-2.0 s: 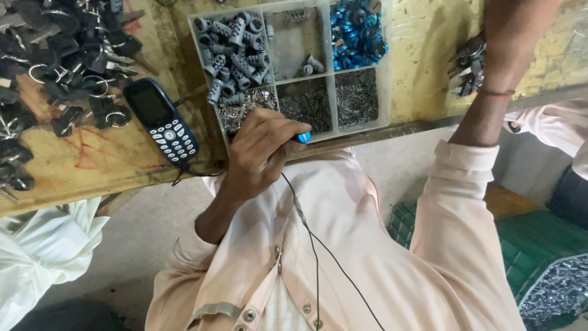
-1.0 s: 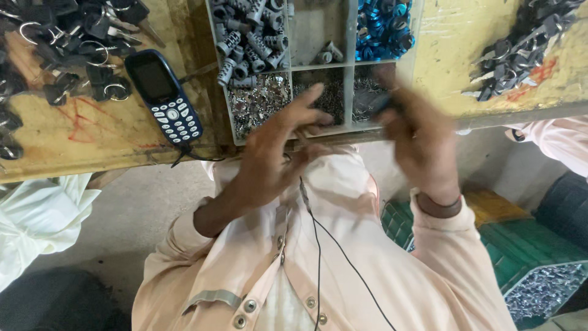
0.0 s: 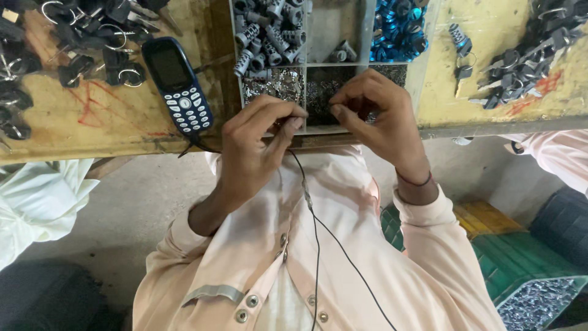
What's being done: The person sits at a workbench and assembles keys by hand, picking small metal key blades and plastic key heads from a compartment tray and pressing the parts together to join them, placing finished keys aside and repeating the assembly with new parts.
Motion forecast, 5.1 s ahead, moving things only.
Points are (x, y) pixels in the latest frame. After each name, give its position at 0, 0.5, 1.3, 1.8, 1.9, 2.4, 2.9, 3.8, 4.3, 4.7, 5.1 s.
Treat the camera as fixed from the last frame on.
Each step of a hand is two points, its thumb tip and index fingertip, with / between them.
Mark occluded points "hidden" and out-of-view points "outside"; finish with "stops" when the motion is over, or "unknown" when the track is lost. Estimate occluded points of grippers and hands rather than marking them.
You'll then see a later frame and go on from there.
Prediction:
tiny metal shutter plate: (302, 120) (334, 114) (330, 117) (329, 125) (330, 126) (327, 125) (324, 128) (334, 128) (334, 130) (329, 135) (330, 143)
left hand: (295, 120)/(299, 110) (330, 121)/(330, 106) (321, 120)/(323, 110) (317, 124)/(322, 113) (317, 126)/(322, 113) (321, 129)/(322, 121) (320, 130)/(320, 121) (330, 132)/(330, 125) (325, 131)/(329, 125) (325, 137)/(328, 133) (326, 146)/(327, 139)
right hand: (334, 108)/(337, 100) (346, 114)/(345, 111) (340, 117)/(337, 116) (335, 123)/(331, 122) (334, 128)/(334, 119) (337, 124)/(345, 104) (372, 108)/(379, 104) (372, 119)/(382, 114) (336, 135)/(345, 126) (339, 134)/(339, 133) (339, 145)/(342, 141)

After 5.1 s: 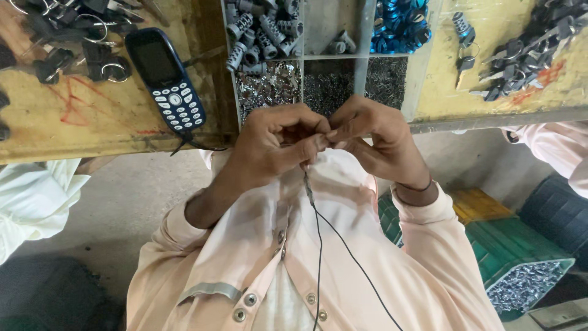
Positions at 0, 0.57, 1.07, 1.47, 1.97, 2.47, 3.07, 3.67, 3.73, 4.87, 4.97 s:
grey slotted lock cylinder: hidden hidden (342, 110) (333, 116) (328, 124) (324, 116) (321, 106) (322, 119) (324, 119) (323, 146) (328, 156)
tiny metal shutter plate: (328, 137) (327, 122) (328, 122) (323, 118) (324, 127) (320, 115) hidden hidden hidden hidden hidden
left hand: (324, 140)/(325, 132) (321, 124)/(323, 122) (320, 125)/(326, 120) (318, 122)/(315, 121) (319, 130)/(310, 132) (312, 115)/(307, 115) (320, 121)/(314, 113) (317, 123)/(320, 117) (317, 123)/(321, 118) (327, 152)/(336, 130) (331, 162)/(339, 142)
right hand: (337, 139)/(341, 135) outside (354, 106)/(350, 82) (343, 112)/(336, 99) (339, 125)/(330, 110) (333, 120)/(331, 102) (328, 116)/(332, 103) outside outside/(428, 2) (331, 151)/(333, 115) (335, 163)/(335, 126)

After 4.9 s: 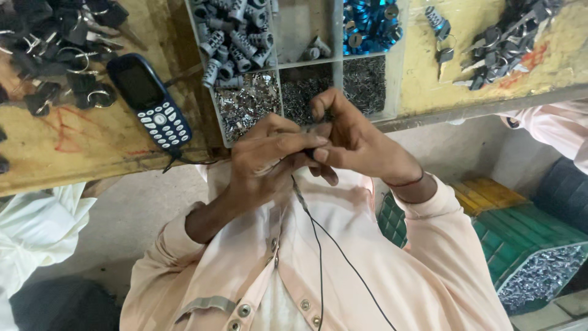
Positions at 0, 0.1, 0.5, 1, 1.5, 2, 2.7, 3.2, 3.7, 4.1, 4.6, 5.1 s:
grey lock cylinder with blue cap: (434, 17) (434, 17) (434, 17) (381, 48) (328, 106) hidden hidden hidden hidden hidden hidden hidden
pair of black-headed keys on a ring: (445, 45) (445, 45) (464, 48) (375, 92) (322, 134) hidden hidden hidden hidden hidden hidden hidden
grey slotted lock cylinder: (310, 150) (315, 160) (316, 139) (310, 131) (337, 160) hidden hidden hidden hidden hidden hidden hidden
shiny blue lock cap: (314, 154) (318, 162) (321, 140) (316, 130) (335, 151) hidden hidden hidden hidden hidden hidden hidden
tiny metal shutter plate: hidden hidden hidden hidden hidden (251, 106) (305, 116) (314, 137) (305, 130) (306, 132) (310, 124) (312, 131)
left hand: (314, 155)/(319, 133) (319, 165)/(323, 145) (322, 146)/(322, 126) (304, 136)/(308, 115) (318, 151)/(313, 141) (255, 111)/(248, 111) (294, 122)/(298, 112) (304, 137)/(308, 124) (300, 134)/(300, 129) (301, 132)/(299, 126) (303, 126)/(307, 121) (304, 133)/(305, 128)
right hand: (318, 154)/(317, 119) (323, 166)/(320, 129) (446, 55)/(478, 38) (350, 114)/(381, 101) (334, 174)/(322, 122) (310, 107)/(316, 95) (324, 120)/(324, 116) (322, 139)/(322, 132) (342, 111)/(346, 102) (372, 93)/(380, 89) (316, 131)/(324, 122) (317, 131)/(323, 121)

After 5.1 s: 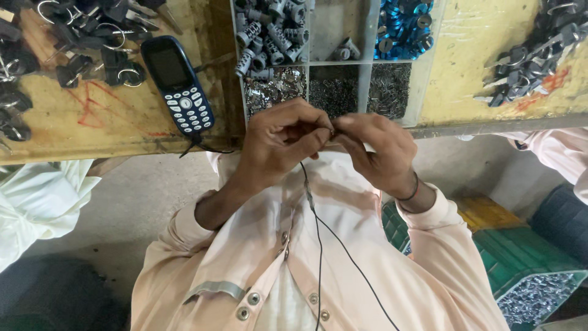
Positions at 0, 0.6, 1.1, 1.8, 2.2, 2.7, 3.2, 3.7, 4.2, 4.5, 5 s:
grey slotted lock cylinder: (342, 54) (351, 51) (336, 135) hidden hidden hidden hidden hidden (389, 176) (352, 127) (360, 132)
tiny metal shutter plate: (332, 131) (323, 127) (331, 123) (319, 114) (321, 107) (326, 111) (320, 109) (315, 107) (332, 140) (341, 132) (351, 134)
left hand: (324, 133)/(326, 128) (316, 131)/(317, 128) (325, 127)/(329, 124) (312, 115)/(316, 113) (314, 110)/(318, 108) (318, 113)/(322, 109) (314, 110)/(317, 106) (310, 108)/(314, 105) (325, 139)/(329, 137) (336, 136)/(337, 135) (346, 136)/(340, 134)
right hand: (335, 133)/(343, 123) (348, 54)/(352, 42) (359, 114)/(349, 104) (334, 177)/(327, 164) (289, 130)/(288, 111) (298, 139)/(298, 125) (300, 119)/(305, 123) (311, 111)/(308, 108) (371, 166)/(364, 154) (351, 132)/(358, 110) (358, 126)/(361, 107)

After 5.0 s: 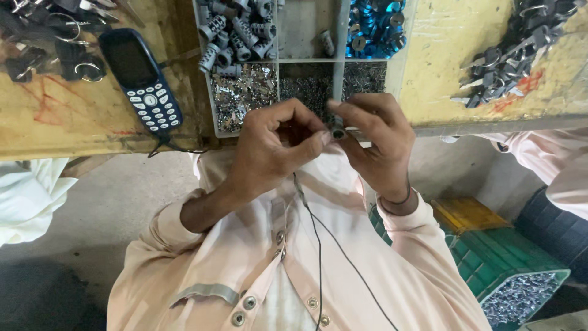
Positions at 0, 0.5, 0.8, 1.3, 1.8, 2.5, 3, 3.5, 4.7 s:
grey slotted lock cylinder: (338, 132) (316, 124) (312, 130) (295, 121) (299, 119) (320, 119) (310, 131) (298, 113) (307, 126)
shiny blue lock cap: hidden hidden hidden hidden hidden (335, 124) (316, 132) (304, 114) (312, 127)
tiny metal shutter plate: (329, 134) (304, 123) (303, 129) hidden hidden hidden hidden hidden hidden
left hand: (324, 137)/(319, 134) (300, 128)/(293, 129) (298, 130)/(287, 132) (294, 122)/(296, 114) (301, 122)/(298, 111) (309, 140)/(309, 129) (310, 140)/(315, 115) (301, 116)/(304, 98) (298, 128)/(307, 109)
right hand: (338, 126)/(339, 107) (329, 120)/(316, 106) (324, 119)/(317, 114) (358, 56)/(360, 46) (397, 30)/(398, 21) (343, 124)/(340, 116) (314, 133)/(322, 111) (540, 26)/(546, 26) (341, 126)/(346, 97)

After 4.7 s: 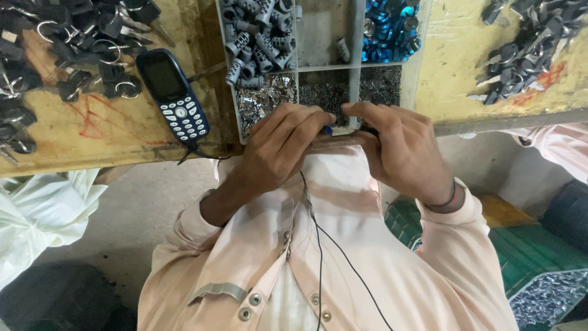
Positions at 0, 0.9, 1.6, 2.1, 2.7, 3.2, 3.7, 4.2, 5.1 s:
grey slotted lock cylinder: (322, 130) (445, 27) stops
shiny blue lock cap: (328, 131) (443, 40) stops
pair of black-headed keys on a ring: (364, 130) (436, 64) stops
tiny metal shutter plate: hidden (279, 116) (298, 121) (333, 128) (333, 136) (332, 138) (328, 122) (329, 130) (331, 134)
left hand: (314, 132)/(323, 114) (276, 122)/(274, 117) (287, 130)/(295, 115) (319, 135)/(328, 122) (324, 138)/(325, 131) (325, 143)/(329, 134) (321, 127)/(324, 120) (322, 132)/(323, 127) (318, 134)/(327, 127)
right hand: (357, 128)/(361, 100) (315, 119)/(316, 105) (345, 108)/(347, 107) (337, 124)/(332, 127) (341, 133)/(344, 131) (341, 135)/(339, 99) (374, 104)/(383, 101) (390, 103)/(392, 101) (337, 141)/(341, 132)

